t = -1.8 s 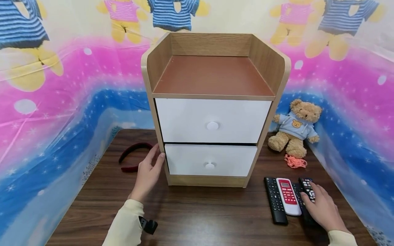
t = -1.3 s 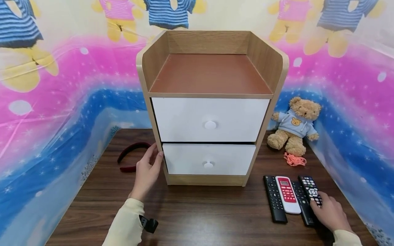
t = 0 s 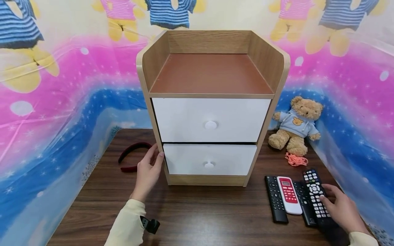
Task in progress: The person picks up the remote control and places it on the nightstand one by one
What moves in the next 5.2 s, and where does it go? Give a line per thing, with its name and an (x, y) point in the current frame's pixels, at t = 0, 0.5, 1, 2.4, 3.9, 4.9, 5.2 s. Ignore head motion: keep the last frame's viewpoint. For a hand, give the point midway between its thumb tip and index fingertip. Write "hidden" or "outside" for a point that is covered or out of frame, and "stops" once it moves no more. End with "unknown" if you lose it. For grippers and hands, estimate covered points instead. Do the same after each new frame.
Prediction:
black remote with white buttons: (318, 196) (306, 174) (291, 155) (193, 68) (166, 74) stops
right hand: (311, 186) (302, 167) (291, 154) (196, 65) (172, 74) (214, 80) (249, 97)

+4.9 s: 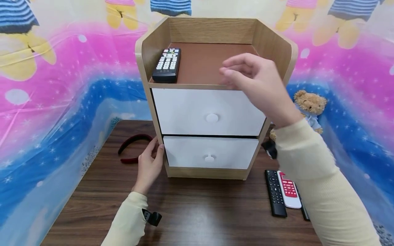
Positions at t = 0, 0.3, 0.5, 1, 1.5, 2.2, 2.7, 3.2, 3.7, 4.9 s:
black remote with green button: (304, 210) (304, 210) (304, 210) (304, 210) (304, 210) (298, 195) (300, 194) (301, 192) (291, 164) (250, 91)
right hand: (217, 72) (254, 90) (271, 106) (294, 152) (300, 185) (298, 192) (298, 190) (300, 185) (298, 165) (248, 90)

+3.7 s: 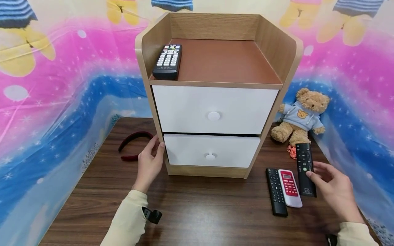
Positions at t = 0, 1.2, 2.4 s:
black remote with green button: (306, 170) (252, 89) (191, 60)
right hand: (300, 164) (250, 88) (188, 60)

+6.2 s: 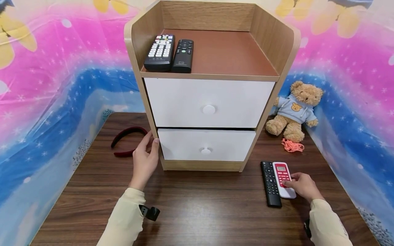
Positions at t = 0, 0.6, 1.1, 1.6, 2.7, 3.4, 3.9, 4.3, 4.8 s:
red and white remote: (284, 180) (283, 179) (284, 178) (286, 170) (288, 126) (249, 59) (217, 49) (205, 54) (206, 55)
right hand: (280, 177) (279, 175) (281, 174) (283, 166) (292, 127) (252, 59) (219, 48) (207, 50) (208, 57)

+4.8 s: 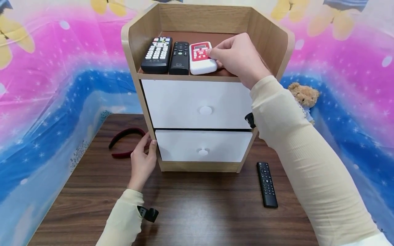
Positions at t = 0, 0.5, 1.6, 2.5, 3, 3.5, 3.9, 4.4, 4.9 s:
slim black remote: (267, 184) (267, 184) (267, 184) (266, 184) (265, 184) (266, 183) (270, 178) (280, 161) (292, 136)
right hand: (205, 59) (209, 58) (273, 134) (262, 178) (261, 180) (263, 178) (266, 170) (277, 155) (292, 133)

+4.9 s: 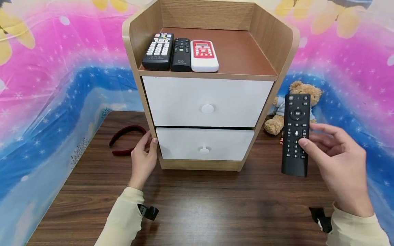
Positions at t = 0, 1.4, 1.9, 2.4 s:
slim black remote: (296, 135) (233, 48) (228, 51) (227, 54)
right hand: (295, 132) (230, 42) (223, 46) (225, 52)

